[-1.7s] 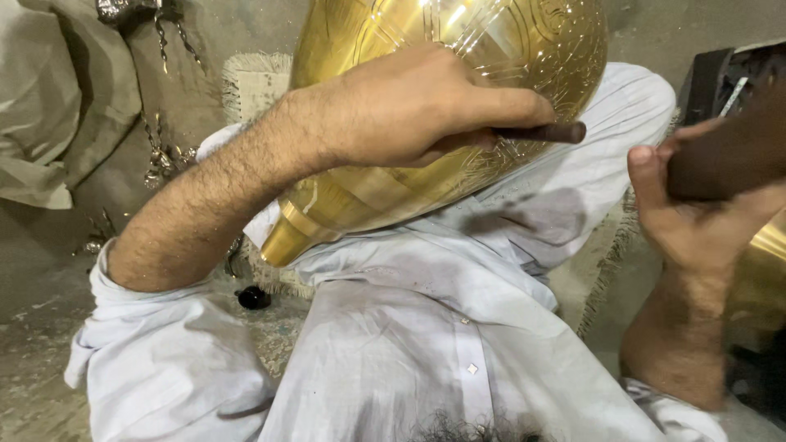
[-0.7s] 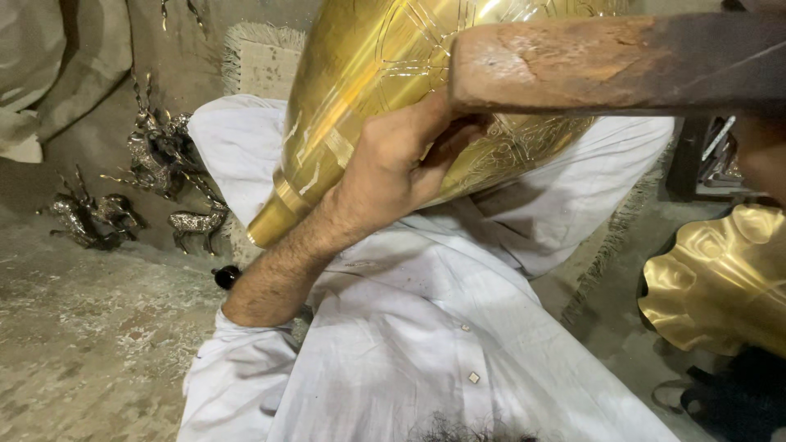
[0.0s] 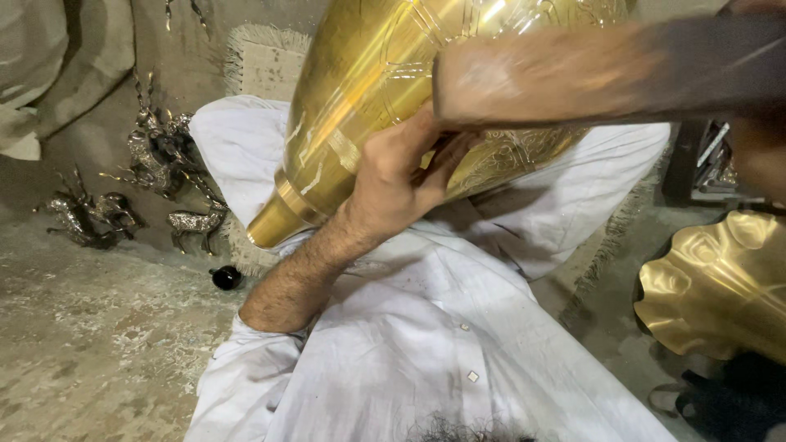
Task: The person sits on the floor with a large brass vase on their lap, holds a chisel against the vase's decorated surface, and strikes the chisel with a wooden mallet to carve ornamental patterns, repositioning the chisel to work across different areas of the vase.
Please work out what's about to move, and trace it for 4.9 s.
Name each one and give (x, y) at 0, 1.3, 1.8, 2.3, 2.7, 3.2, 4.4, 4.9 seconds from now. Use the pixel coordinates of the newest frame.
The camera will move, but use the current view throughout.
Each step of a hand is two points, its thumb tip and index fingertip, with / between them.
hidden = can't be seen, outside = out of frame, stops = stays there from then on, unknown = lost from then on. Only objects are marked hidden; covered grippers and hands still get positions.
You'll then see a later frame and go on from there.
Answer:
dark metal chisel: hidden (547, 163) (553, 144) (547, 152) (471, 133) (412, 158) (545, 167) (534, 107)
wooden mallet: (608, 74) (654, 205) (596, 153) (708, 205) (638, 146) (553, 66) (608, 161) (648, 160)
left hand: (475, 141)/(471, 97) (498, 148)/(551, 147) (487, 148)/(546, 130) (484, 146)/(551, 129) (455, 158)/(461, 124) (437, 165)/(410, 142) (485, 152)/(545, 145) (492, 128)/(543, 86)
right hand: (638, 78)/(664, 37) (624, 193)/(660, 182) (565, 185)/(590, 177) (653, 182)/(682, 170) (633, 118)/(643, 87) (671, 107)/(663, 71) (586, 189)/(615, 176) (595, 192)/(629, 186)

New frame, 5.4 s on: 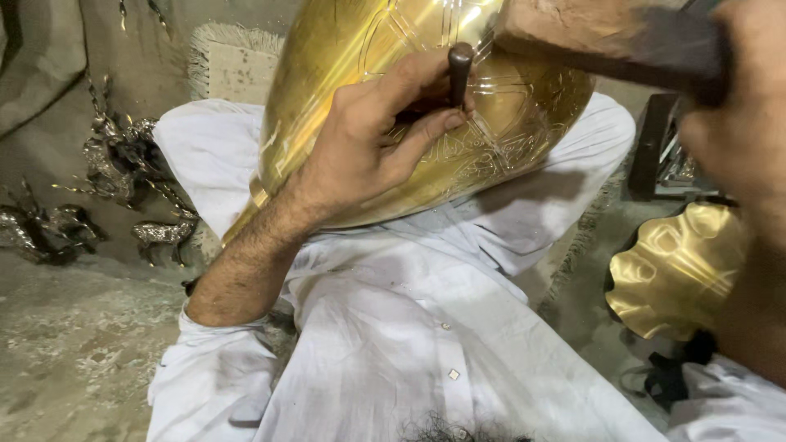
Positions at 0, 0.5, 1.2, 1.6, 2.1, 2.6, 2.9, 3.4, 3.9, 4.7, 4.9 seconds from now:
dark metal chisel: (459, 79) (493, 70) (495, 84) (458, 96) (439, 85) (440, 91) (439, 88) (445, 87) (460, 89) (339, 48) (366, 97)
wooden mallet: (614, 43) outside outside outside outside outside outside outside outside outside (705, 47)
left hand: (450, 122)/(447, 64) (477, 121)/(481, 58) (479, 126)/(484, 73) (464, 129)/(449, 81) (458, 118)/(433, 66) (458, 121)/(438, 79) (451, 121)/(438, 84) (457, 123)/(442, 86) (461, 125)/(459, 86) (377, 80)/(359, 41) (385, 119)/(367, 75)
right hand: (671, 75)/(706, 47) (683, 46)/(706, 7) (734, 32)/outside (748, 22)/outside outside outside outside outside (620, 6)/outside (693, 38)/(735, 12) (612, 106)/(637, 95)

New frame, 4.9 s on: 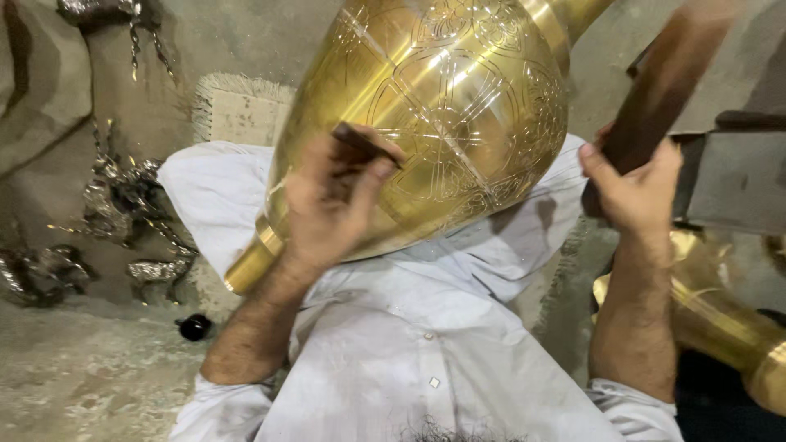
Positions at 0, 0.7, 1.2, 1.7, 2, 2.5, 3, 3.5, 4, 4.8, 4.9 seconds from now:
dark metal chisel: (368, 145) hidden hidden (499, 219) (484, 239) outside (157, 176) (188, 142) (200, 132) (147, 133) (180, 116)
wooden mallet: (657, 98) (510, 183) (543, 209) (602, 279) (506, 266) (619, 224) (590, 166) (599, 152) (597, 145) (607, 173) (623, 194)
left hand: (386, 163)/(370, 127) (398, 209)/(411, 184) (437, 215)/(464, 174) (450, 196)/(500, 201) (464, 208)/(491, 227) (313, 10)/outside (172, 160)/(144, 156) (204, 132)/(173, 117) (217, 123)/(189, 109) (175, 129)/(143, 112) (206, 125)/(178, 101)
right hand: (583, 147)/(604, 137) (592, 191)/(600, 149) (593, 194)/(606, 164) (534, 219)/(562, 225) (498, 229)/(514, 239) (573, 195)/(584, 196) (546, 149)/(561, 157) (543, 143)/(562, 144) (547, 135)/(565, 140) (556, 157)/(576, 156) (551, 174)/(570, 169)

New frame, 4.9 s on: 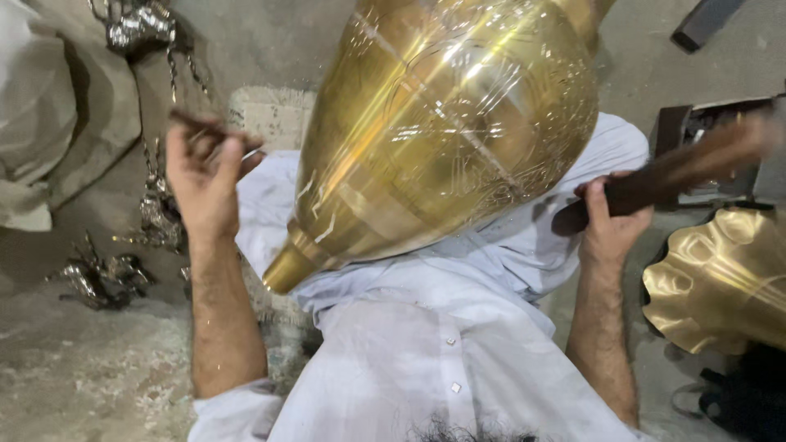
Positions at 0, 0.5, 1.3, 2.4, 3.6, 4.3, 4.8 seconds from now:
dark metal chisel: (215, 130) (472, 102) (524, 90) (546, 111) (561, 142) (564, 142) (557, 132)
wooden mallet: (669, 174) (710, 205) outside outside (707, 140) outside outside
left hand: (238, 136)/(213, 117) (469, 144)/(467, 84) (497, 127)/(522, 77) (505, 137)/(546, 99) (514, 161)/(559, 133) (514, 164)/(559, 135) (508, 159)/(556, 123)
right hand: (586, 158)/(607, 152) (590, 210)/(615, 198) (708, 122)/(751, 79) (707, 127)/(754, 92) (675, 173)/(719, 166) (679, 176)/(723, 165) (694, 163)/(740, 154)

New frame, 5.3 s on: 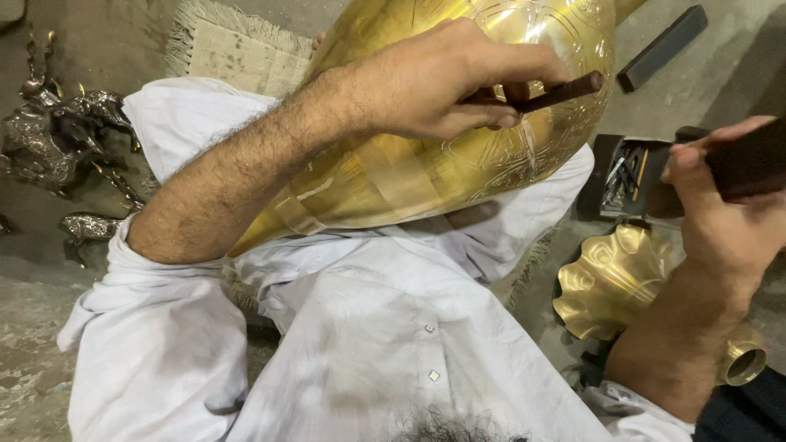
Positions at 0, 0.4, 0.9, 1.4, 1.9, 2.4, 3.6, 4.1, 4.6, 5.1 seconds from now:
dark metal chisel: (559, 95) (572, 108) (578, 116) (561, 84) (522, 81) (524, 73) (486, 84) (490, 86) (496, 95) (508, 108)
wooden mallet: (743, 162) (722, 170) (720, 180) (735, 135) (650, 54) hidden (561, 28) (556, 25) (572, 42) (639, 80)
left hand: (516, 128)/(577, 84) (518, 134)/(571, 97) (535, 141)/(580, 109) (518, 120)/(556, 78) (497, 113)/(521, 62) (496, 112)/(526, 57) (463, 119)/(473, 59) (465, 125)/(479, 77) (478, 132)/(493, 80) (484, 141)/(509, 93)
right hand: (681, 166)/(712, 158) (662, 174)/(700, 162) (661, 176)/(684, 164) (698, 123)/(686, 126) (679, 82)/(687, 72) (671, 72)/(678, 60) (613, 22)/outside (614, 47)/(615, 27) (613, 83)/(617, 62) (613, 120)/(641, 77)

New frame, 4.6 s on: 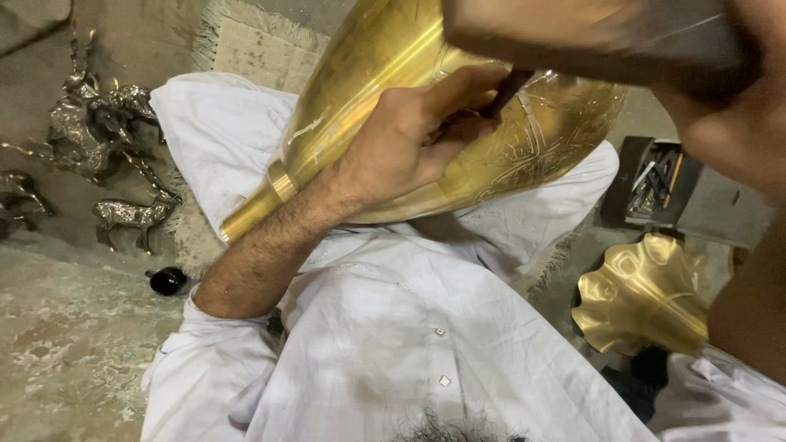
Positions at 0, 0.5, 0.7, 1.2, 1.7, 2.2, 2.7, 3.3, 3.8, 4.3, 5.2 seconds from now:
dark metal chisel: (507, 91) (519, 104) (522, 121) (537, 146) (539, 176) (528, 196) (537, 175) (538, 189) (537, 149) (525, 122) (458, 117)
wooden mallet: (596, 37) (665, 76) (615, 87) (712, 185) (678, 255) (652, 300) (548, 201) (675, 278) (659, 192) (653, 130) (592, 69)
left hand: (488, 130)/(503, 75) (494, 139)/(519, 89) (499, 144)/(537, 101) (498, 162)/(551, 136) (496, 176)/(543, 166) (491, 187)/(518, 185) (493, 175)/(537, 175) (491, 178)/(530, 180) (494, 160)/(549, 139) (487, 143)/(536, 98) (453, 140)/(449, 97)
right hand: (639, 80)/(645, 58) (636, 119)/(667, 73) (624, 136)/(661, 97) (623, 160)/(664, 147) (605, 202)/(649, 205) (564, 230)/(591, 230) (516, 223)/(540, 216) (583, 223)/(616, 228) (639, 200)/(666, 189) (674, 171)/(723, 146) (726, 76)/(715, 37)

